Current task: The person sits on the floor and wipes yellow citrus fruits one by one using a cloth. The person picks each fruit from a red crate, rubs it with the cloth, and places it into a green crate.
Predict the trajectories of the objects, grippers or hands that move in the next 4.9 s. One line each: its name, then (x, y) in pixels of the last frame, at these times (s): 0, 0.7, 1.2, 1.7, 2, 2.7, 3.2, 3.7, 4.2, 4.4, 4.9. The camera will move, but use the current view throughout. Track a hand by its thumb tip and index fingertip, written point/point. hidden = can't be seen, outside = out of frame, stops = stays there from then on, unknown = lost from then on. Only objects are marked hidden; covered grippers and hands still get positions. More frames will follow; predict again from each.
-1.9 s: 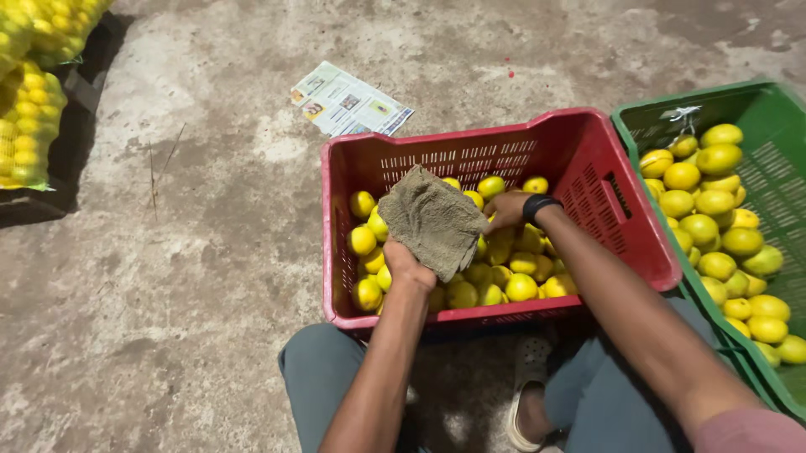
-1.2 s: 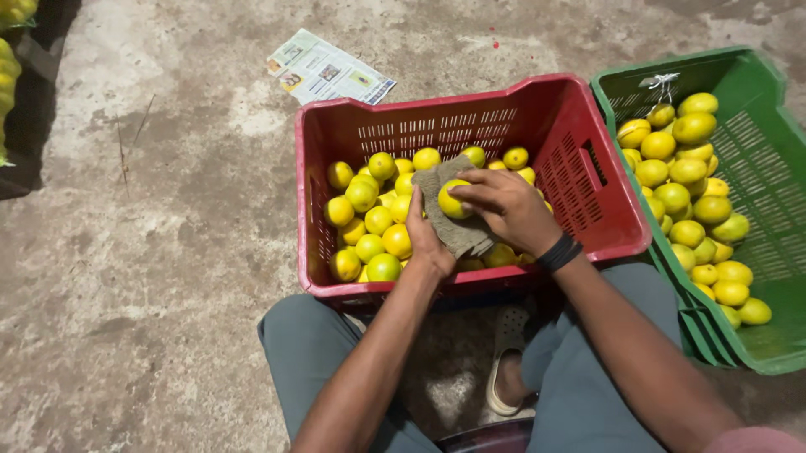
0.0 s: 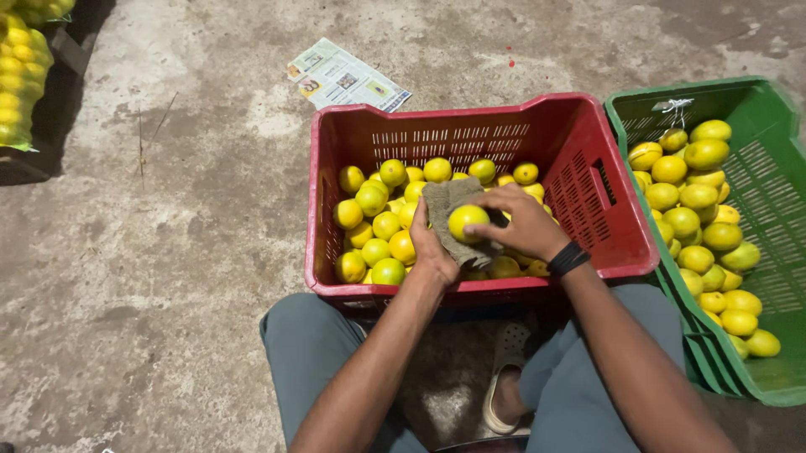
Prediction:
yellow-green citrus fruit: (469, 223) (463, 208) (467, 210) (465, 210) (469, 205) (460, 213) (458, 212) (455, 215) (461, 226) (464, 224) (475, 208)
right hand: (470, 234)/(469, 203) (475, 219)/(477, 184) (465, 233)/(468, 188) (469, 233)/(471, 186) (470, 232)/(468, 185) (475, 236)/(447, 196) (465, 243)/(453, 188) (468, 229)/(466, 175) (460, 250)/(448, 198) (460, 251)/(454, 205) (468, 229)/(475, 188)

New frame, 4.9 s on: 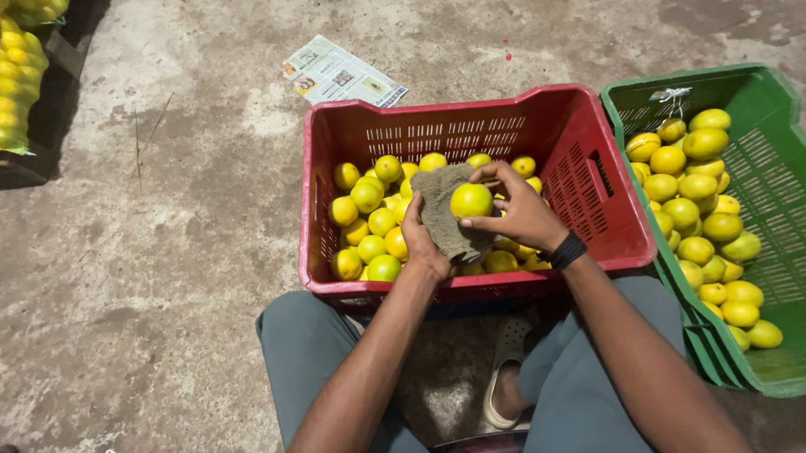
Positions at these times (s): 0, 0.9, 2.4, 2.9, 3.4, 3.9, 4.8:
yellow-green citrus fruit: (471, 203) (457, 218) (450, 205) (452, 214) (467, 194) (447, 193) (452, 206)
right hand: (465, 224)/(471, 182) (466, 238)/(457, 199) (448, 233)/(450, 184) (442, 236)/(449, 185) (468, 217)/(462, 173) (452, 202)/(459, 164) (452, 230)/(452, 186)

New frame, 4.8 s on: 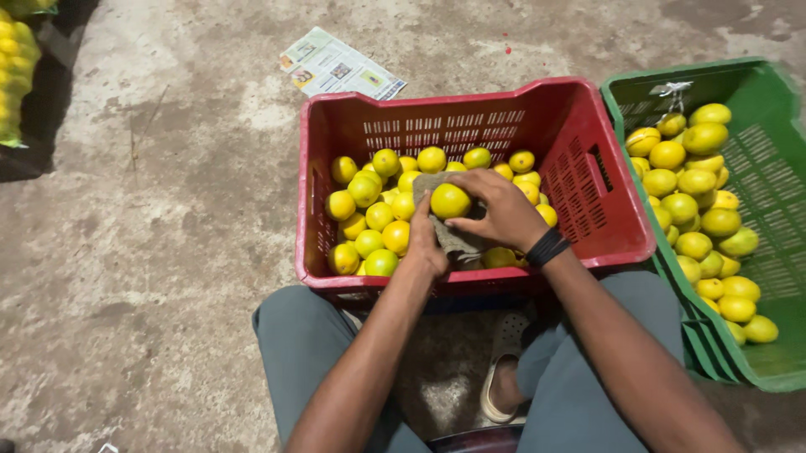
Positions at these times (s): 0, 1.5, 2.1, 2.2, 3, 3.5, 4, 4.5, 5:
grey-brown cloth: (451, 224) (447, 215) (448, 207) (435, 200) (423, 199) (423, 201) (432, 200) (435, 198) (438, 209)
yellow-green citrus fruit: (451, 200) (715, 285) stops
yellow citrus fruit: hidden (521, 186) (482, 188) (457, 209) (439, 205) (441, 202) (451, 218) (449, 204) (449, 199)
left hand: (428, 190)/(461, 188) (409, 198)/(443, 193) (414, 194)/(450, 187) (413, 194)/(447, 187) (407, 197)/(442, 189) (411, 193)/(446, 186) (416, 191)/(456, 194) (418, 192)/(455, 190) (420, 191)/(455, 187)
right hand: (450, 225)/(450, 180) (509, 199)/(519, 178) (494, 195)/(478, 167) (460, 223)/(455, 183) (441, 225)/(436, 192) (449, 218)/(439, 179) (454, 236)/(446, 197) (451, 229)/(451, 185) (451, 223)/(447, 178)

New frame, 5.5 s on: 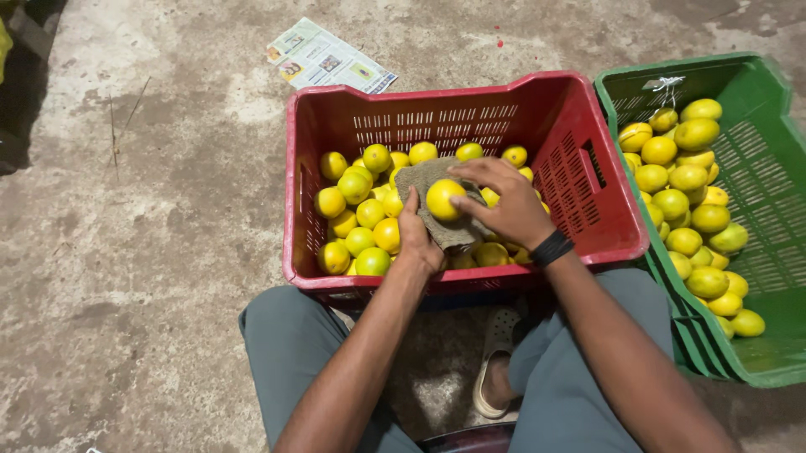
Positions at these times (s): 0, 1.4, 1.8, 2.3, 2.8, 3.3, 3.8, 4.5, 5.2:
grey-brown cloth: (438, 205) (445, 205) (441, 197) (437, 194) (429, 184) (425, 186) (425, 188) (432, 198) (438, 203)
left hand: (412, 187)/(450, 181) (408, 180)/(443, 169) (401, 181)/(439, 169) (402, 186)/(436, 174) (403, 185)/(436, 172) (405, 183)/(438, 176) (408, 183)/(442, 178) (412, 183)/(448, 177) (413, 183)/(449, 177)
right hand: (454, 209)/(452, 175) (457, 207)/(455, 164) (460, 230)/(455, 184) (449, 224)/(447, 174) (448, 226)/(438, 186) (439, 227)/(434, 181) (440, 222)/(441, 179) (447, 205)/(442, 178) (448, 214)/(440, 166)

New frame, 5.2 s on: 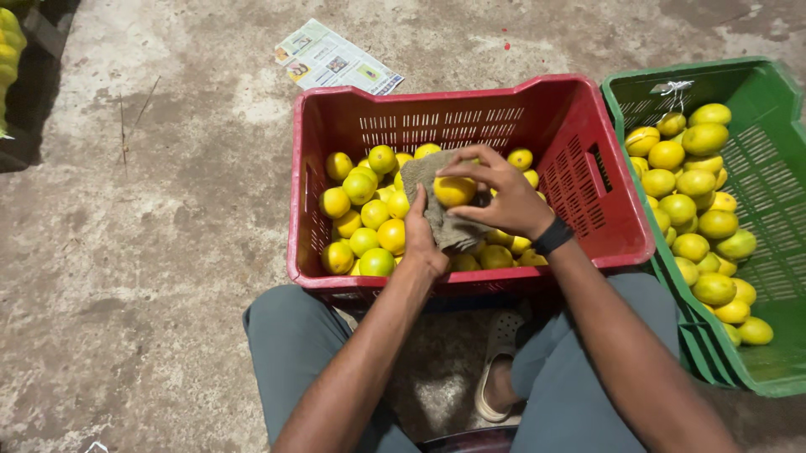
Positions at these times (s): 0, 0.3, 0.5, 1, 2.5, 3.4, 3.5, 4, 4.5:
yellow citrus fruit: (455, 187) (449, 200) (451, 188) (459, 193) (460, 188) (454, 221) (457, 203) (449, 200) (450, 197)
left hand: (418, 184)/(454, 179) (417, 182)/(454, 181) (420, 181)/(457, 179) (422, 185)/(458, 184) (419, 189)/(454, 188) (415, 195)/(448, 191) (415, 196)/(448, 197) (416, 193)/(448, 189) (415, 191)/(452, 191)
right hand: (452, 215)/(445, 168) (451, 226)/(436, 178) (451, 216)/(444, 160) (451, 215)/(457, 166) (453, 217)/(455, 171) (448, 241)/(445, 202) (447, 225)/(451, 182) (445, 219)/(452, 178) (443, 226)/(442, 184)

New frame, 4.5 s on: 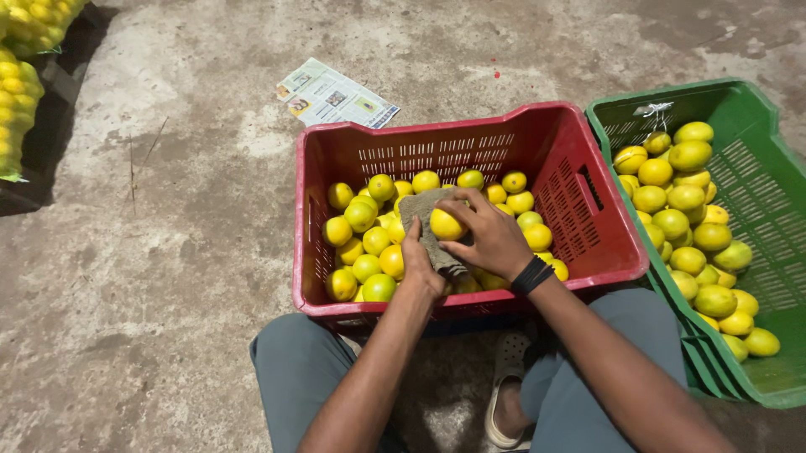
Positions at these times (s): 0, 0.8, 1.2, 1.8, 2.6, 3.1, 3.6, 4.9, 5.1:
grey-brown cloth: (433, 233) (439, 236) (435, 228) (430, 225) (436, 231) (454, 217) (458, 216) (462, 223) (451, 221)
yellow citrus fruit: (448, 221) (451, 230) (442, 229) (636, 157) (630, 159) stops
yellow-green citrus fruit: (470, 181) (470, 181) (470, 181) (470, 181) (470, 195) (470, 204) (465, 225) (466, 236) (455, 233)
left hand: (415, 217)/(451, 215) (417, 218)/(448, 213) (412, 219)/(447, 212) (401, 218)/(427, 209) (418, 227)/(435, 220) (429, 211)/(456, 199) (436, 215)/(467, 208) (442, 215)/(474, 214) (434, 216)/(464, 212)
right hand: (443, 250)/(441, 209) (448, 248)/(454, 208) (444, 250)/(450, 206) (553, 166)/(584, 131) (476, 205)/(488, 172) (484, 224)/(475, 180) (469, 241)/(470, 203) (465, 252)/(461, 214) (462, 250)/(464, 213)

